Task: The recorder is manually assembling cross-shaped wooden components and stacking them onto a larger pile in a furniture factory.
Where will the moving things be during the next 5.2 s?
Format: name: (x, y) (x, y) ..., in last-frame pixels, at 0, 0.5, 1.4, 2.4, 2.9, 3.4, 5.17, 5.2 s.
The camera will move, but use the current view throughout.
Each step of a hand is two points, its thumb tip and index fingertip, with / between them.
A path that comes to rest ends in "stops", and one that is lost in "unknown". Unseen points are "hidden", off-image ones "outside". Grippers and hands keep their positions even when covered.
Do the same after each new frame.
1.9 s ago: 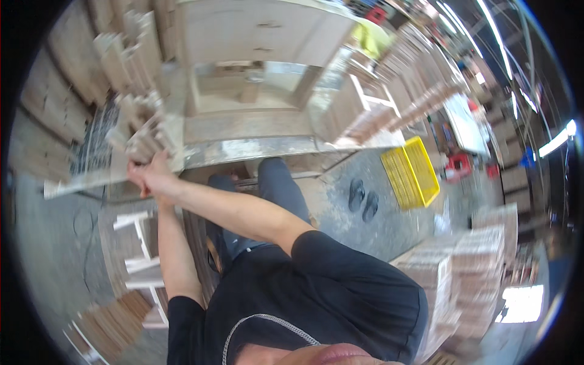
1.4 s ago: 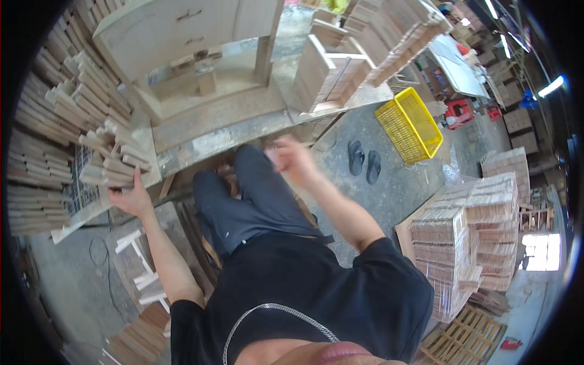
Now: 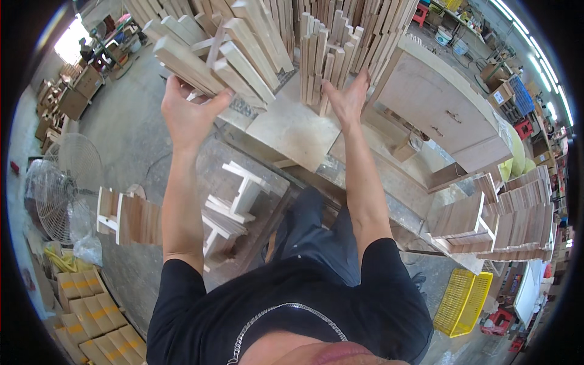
stack of cross-shaped wooden components: (217, 57) (255, 5) (324, 12) (318, 17) (322, 23) (315, 21) (327, 17) (328, 16)
left hand: (228, 87)/(197, 69) (228, 33)/(219, 17) outside (271, 2)/outside (277, 1)/outside outside (290, 12)/(299, 3) (290, 10)/(299, 3)
right hand: (325, 83)/(366, 67) (320, 75)/(356, 55) (322, 76)/(353, 61) (320, 78)/(352, 61) (322, 77)/(352, 62) (321, 77)/(352, 61) (335, 47)/(370, 33) (335, 40)/(371, 27)

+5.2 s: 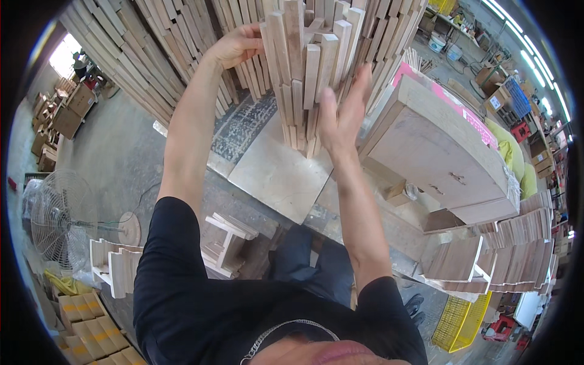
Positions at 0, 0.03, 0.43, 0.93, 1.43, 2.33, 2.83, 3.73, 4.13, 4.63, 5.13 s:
stack of cross-shaped wooden components: (312, 47) (313, 46) (315, 41) (312, 42) (319, 99) stops
H-shaped wooden piece: (224, 248) (224, 248) (224, 248) (224, 248) (224, 248) (266, 250) (308, 284) (381, 266) (388, 249) (398, 214) (400, 188)
H-shaped wooden piece: (480, 271) (480, 271) (480, 271) (480, 271) (480, 271) (480, 263) (405, 276) (381, 258) (385, 248) (397, 208) (415, 200)
left hand: (268, 42)/(279, 29) (267, 40)/(279, 29) (287, 27)/(278, 12) (279, 43)/(266, 28) (216, 250)/(205, 244) (266, 257)/(271, 259) (300, 293)/(306, 288) (367, 271)/(366, 269) (377, 253)/(374, 256) (382, 224)/(381, 218) (397, 191)/(391, 185)
right hand: (320, 92)/(365, 68) (321, 83)/(366, 60) (307, 67)/(358, 50) (310, 73)/(364, 58) (291, 229)/(299, 207) (487, 273)/(490, 265) (410, 299)/(415, 293) (380, 279)/(379, 272) (387, 264)/(384, 262) (410, 219)/(398, 221) (431, 206)/(416, 208)

